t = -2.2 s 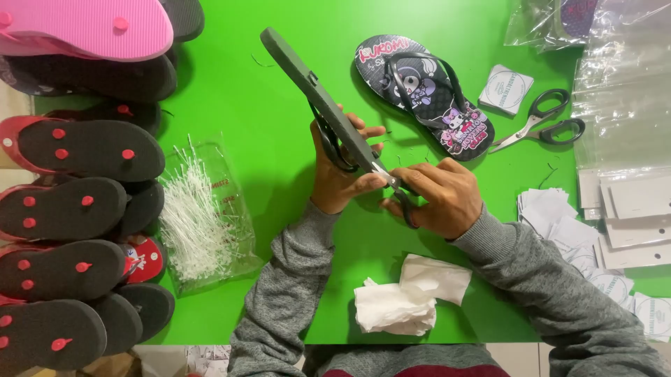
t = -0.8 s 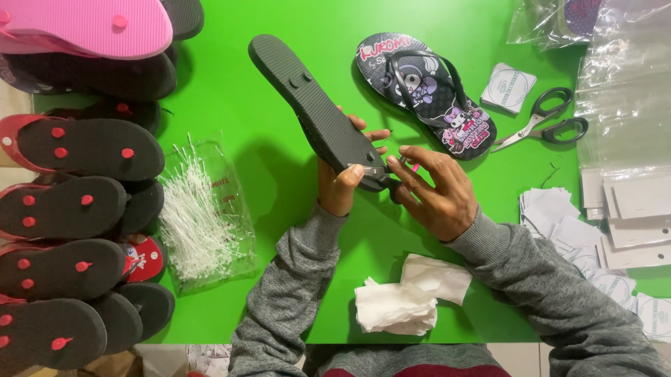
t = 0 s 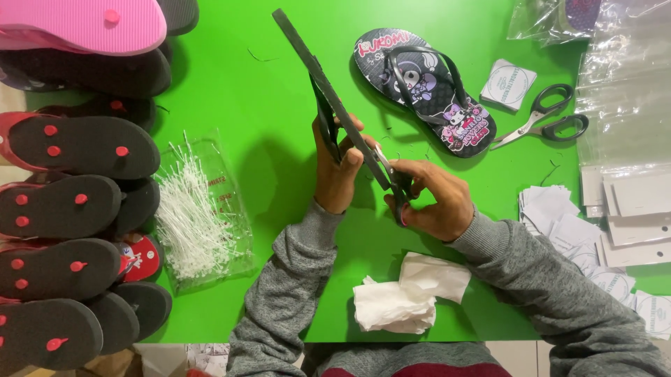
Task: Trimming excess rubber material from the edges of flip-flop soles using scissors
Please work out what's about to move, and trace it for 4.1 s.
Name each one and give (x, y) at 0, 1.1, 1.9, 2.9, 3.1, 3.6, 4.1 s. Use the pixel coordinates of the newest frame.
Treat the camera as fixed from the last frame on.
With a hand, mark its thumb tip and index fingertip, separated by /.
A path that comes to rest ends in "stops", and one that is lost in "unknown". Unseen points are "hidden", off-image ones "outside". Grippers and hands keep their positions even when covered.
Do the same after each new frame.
black flip-flop with ribbed sole: (331, 101) (329, 98) (332, 103) (334, 104) (338, 108) (340, 112) (348, 123)
black-handled scissors with pink trim: (394, 184) (394, 191) (400, 192) (400, 188) (406, 189) (408, 189) (409, 196)
left hand: (354, 154)/(339, 109) (362, 161)/(335, 108) (370, 167)/(337, 109) (386, 176)/(342, 102) (391, 181)/(345, 105) (385, 177)/(342, 105) (396, 189)/(352, 109)
right hand: (388, 196)/(392, 164) (383, 212)/(390, 174) (391, 203)/(393, 173) (390, 202)/(397, 171) (400, 197)/(402, 172) (391, 190)/(399, 171) (384, 210)/(392, 158)

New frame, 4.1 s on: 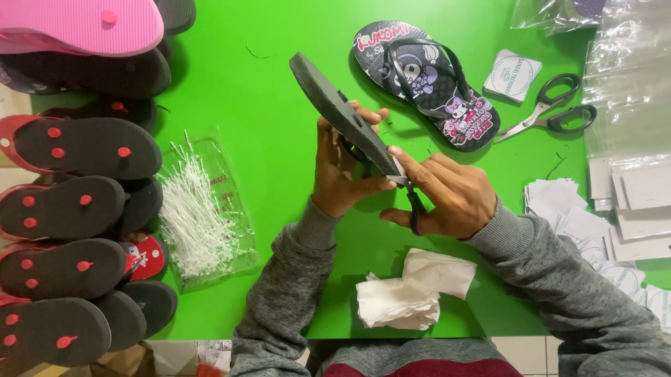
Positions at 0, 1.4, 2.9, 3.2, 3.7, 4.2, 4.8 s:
black flip-flop with ribbed sole: (346, 118) (350, 119) (358, 123) (374, 147) (368, 97) (325, 150) (288, 88)
black-handled scissors with pink trim: (410, 192) (412, 190) (448, 153) (469, 131) (486, 122) (438, 158) (398, 186)
left hand: (396, 185)/(350, 104) (397, 184)/(355, 103) (325, 166)/(385, 114) (316, 154)/(403, 169) (297, 128)/(356, 123) (404, 188)/(400, 111) (337, 141)/(345, 110)
right hand: (385, 206)/(391, 153) (396, 200)/(394, 155) (407, 171)/(425, 117) (426, 147)/(448, 96) (451, 123)/(457, 109) (409, 160)/(410, 152) (383, 197)/(386, 162)

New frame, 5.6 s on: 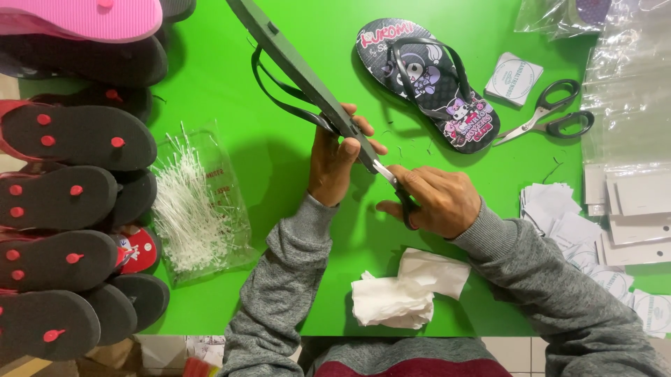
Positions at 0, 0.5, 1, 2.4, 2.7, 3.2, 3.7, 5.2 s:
black flip-flop with ribbed sole: (302, 82) (311, 82) (311, 84) (325, 114) (309, 114) (296, 113) (300, 102) (311, 99)
black-handled scissors with pink trim: (398, 188) (401, 186) (410, 176) (413, 171) (422, 161) (414, 165) (407, 173) (406, 180)
left hand: (351, 142)/(352, 110) (371, 150)/(356, 111) (336, 139)/(366, 104) (348, 150)/(374, 125) (363, 152)/(349, 114) (367, 152)/(359, 123) (374, 152)/(361, 121) (376, 160)/(368, 130)
right hand: (385, 201)/(388, 172) (385, 201)/(392, 171) (384, 192)/(394, 159) (389, 176)/(398, 152) (397, 168)/(409, 140) (395, 169)/(407, 139) (392, 189)/(397, 149) (383, 201)/(396, 157)

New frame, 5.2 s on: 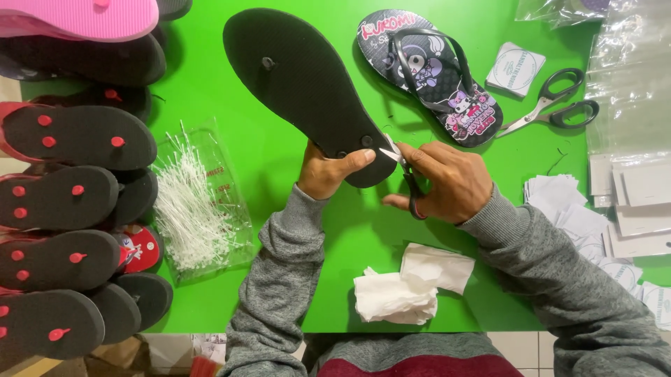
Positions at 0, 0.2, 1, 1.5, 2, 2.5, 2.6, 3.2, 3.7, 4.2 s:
black flip-flop with ribbed sole: (310, 94) (309, 95) (319, 96) (323, 97) (336, 102) (331, 102) (326, 102) (408, 140) (382, 131) (306, 120)
black-handled scissors with pink trim: (407, 174) (408, 171) (408, 170) (409, 167) (411, 168) (414, 163) (419, 156) (478, 117) (459, 140) (446, 142)
left hand: (377, 155)/(368, 125) (375, 152)/(366, 125) (380, 160)/(376, 133) (383, 161)/(379, 134) (389, 166)/(385, 138) (389, 162)/(386, 138) (385, 162)/(382, 140) (376, 180)/(387, 173) (389, 182)/(357, 95) (290, 132)/(318, 84)
right hand: (384, 196)/(396, 151) (388, 192)/(396, 150) (391, 186)/(397, 148) (392, 183)/(398, 144) (397, 183)/(403, 140) (405, 176)/(405, 137) (404, 169)/(406, 132) (446, 121)/(452, 104) (432, 139)/(437, 128) (408, 154)/(428, 107)

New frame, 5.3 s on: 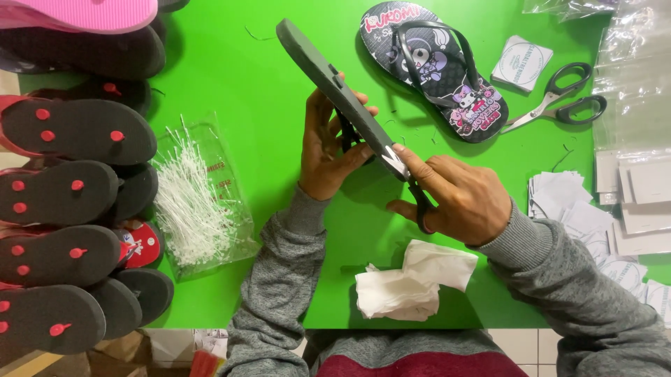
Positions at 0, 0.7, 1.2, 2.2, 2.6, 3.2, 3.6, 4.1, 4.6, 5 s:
black flip-flop with ribbed sole: (344, 101) (363, 109) (382, 116) (405, 127) (426, 131) (443, 136) (449, 141) (451, 143) (461, 152) (458, 157)
black-handled scissors with pink trim: (412, 185) (420, 184) (426, 183) (436, 185) (453, 186) (469, 182) (477, 185) (479, 184) (489, 191) (505, 205)
left hand: (377, 148)/(338, 79) (396, 162)/(358, 88) (408, 174)/(379, 100) (417, 182)/(395, 110) (429, 190)/(414, 116) (438, 199)/(425, 124) (442, 201)/(432, 128) (437, 196)/(434, 130) (442, 198)/(440, 135) (433, 190)/(431, 128)
right hand: (397, 197)/(397, 151) (405, 194)/(406, 147) (396, 201)/(421, 143) (397, 203)/(432, 141) (405, 204)/(452, 139) (418, 203)/(474, 130) (419, 211)/(480, 132) (425, 210)/(481, 132) (431, 216)/(490, 135) (442, 238)/(498, 153)

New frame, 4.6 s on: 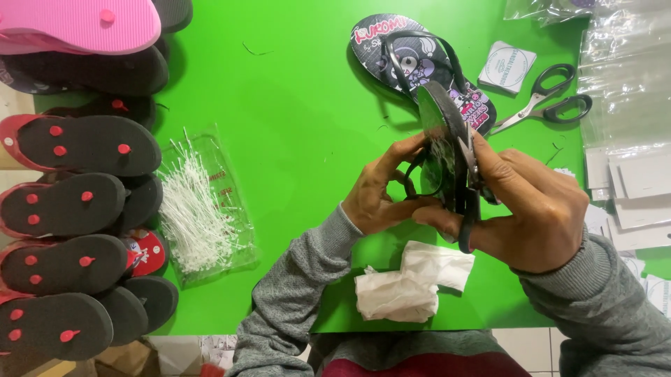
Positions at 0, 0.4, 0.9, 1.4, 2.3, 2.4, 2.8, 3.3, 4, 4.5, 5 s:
black flip-flop with ribbed sole: (448, 152) (444, 156) (440, 139) (441, 144) (425, 139) (424, 140) (430, 138) (425, 132) (402, 122) (385, 121) (382, 119)
black-handled scissors with pink trim: (473, 186) (486, 199) (477, 192) (479, 198) (478, 205) (478, 205) (473, 204) (473, 205) (459, 197) (443, 196) (440, 194)
left hand: (433, 197)/(427, 136) (422, 189)/(415, 129) (435, 204)/(412, 92) (463, 199)/(427, 80) (447, 181)/(411, 86) (445, 179)/(410, 86) (445, 177)/(414, 92) (442, 173)/(414, 96) (426, 155)/(406, 96) (409, 153)/(395, 106) (408, 156)/(401, 112)
right hand: (420, 214)/(470, 134) (430, 234)/(475, 149) (421, 224)/(466, 145) (421, 236)/(478, 148) (425, 246)/(467, 157) (424, 243)/(465, 156) (419, 246)/(465, 154) (422, 252)/(460, 157) (419, 237)/(448, 154) (409, 235)/(430, 155) (407, 235)/(427, 154)

